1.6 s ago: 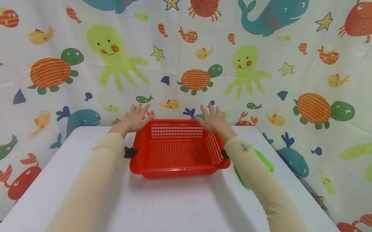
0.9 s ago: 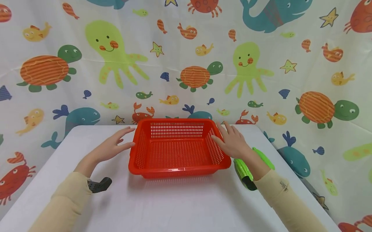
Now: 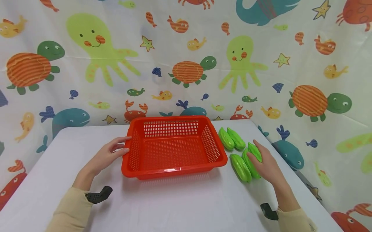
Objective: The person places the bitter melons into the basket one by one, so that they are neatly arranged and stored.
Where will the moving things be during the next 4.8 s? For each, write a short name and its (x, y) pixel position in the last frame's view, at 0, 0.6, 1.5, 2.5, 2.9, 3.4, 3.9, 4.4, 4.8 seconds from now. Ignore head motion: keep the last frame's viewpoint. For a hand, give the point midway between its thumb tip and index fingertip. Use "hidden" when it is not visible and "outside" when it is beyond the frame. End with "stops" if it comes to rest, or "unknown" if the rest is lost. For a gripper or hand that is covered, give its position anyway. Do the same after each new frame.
green bitter melon: (250, 165) (250, 165) (252, 159) (202, 132) (186, 130) (168, 131) (157, 137) (150, 142) (144, 147)
right hand: (248, 146) (249, 161) (246, 157) (196, 129) (176, 127) (158, 131) (147, 135) (139, 140) (134, 146)

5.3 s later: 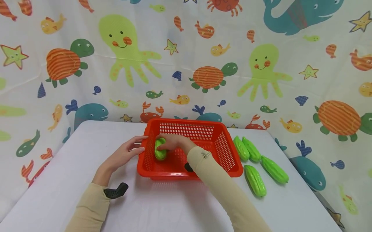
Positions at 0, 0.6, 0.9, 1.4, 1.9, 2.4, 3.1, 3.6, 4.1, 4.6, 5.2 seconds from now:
right hand: (152, 146) (153, 144) (157, 140) (175, 132) (202, 132) (230, 143) (248, 162) (250, 171) (251, 176) stops

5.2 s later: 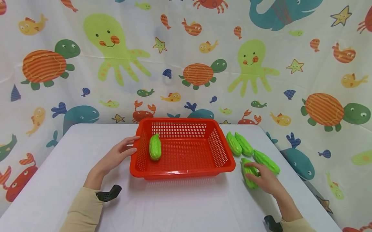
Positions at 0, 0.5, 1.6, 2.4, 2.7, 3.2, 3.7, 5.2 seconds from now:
green bitter melon: (250, 173) (253, 161) (221, 129) (194, 127) (186, 128) (176, 129) (172, 138) (168, 146)
right hand: (242, 171) (245, 156) (216, 125) (186, 122) (178, 124) (168, 125) (162, 136) (158, 145)

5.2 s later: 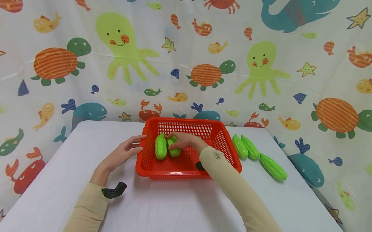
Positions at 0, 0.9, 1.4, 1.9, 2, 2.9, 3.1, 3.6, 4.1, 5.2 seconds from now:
right hand: (164, 144) (164, 143) (176, 132) (200, 128) (207, 129) (251, 149) (256, 152) (265, 160) (267, 164) (263, 159)

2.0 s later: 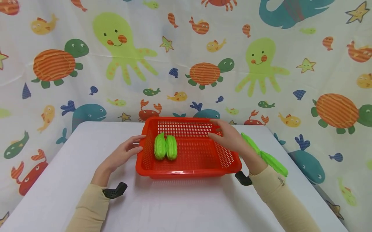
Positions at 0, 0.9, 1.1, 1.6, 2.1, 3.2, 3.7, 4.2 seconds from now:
green bitter melon: (274, 164) (274, 164) (274, 164) (274, 164) (271, 164) (271, 160) (261, 147) (243, 145)
right hand: (206, 128) (251, 147) (256, 150) (265, 158) (267, 162) (263, 157) (255, 145) (239, 143)

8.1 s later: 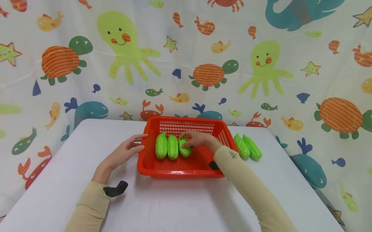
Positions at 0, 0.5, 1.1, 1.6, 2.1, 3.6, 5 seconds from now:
green bitter melon: (252, 148) (252, 148) (252, 148) (252, 148) (252, 148) (251, 146) (252, 134)
right hand: (177, 145) (176, 145) (176, 144) (184, 131) (207, 126) (247, 144) (246, 132)

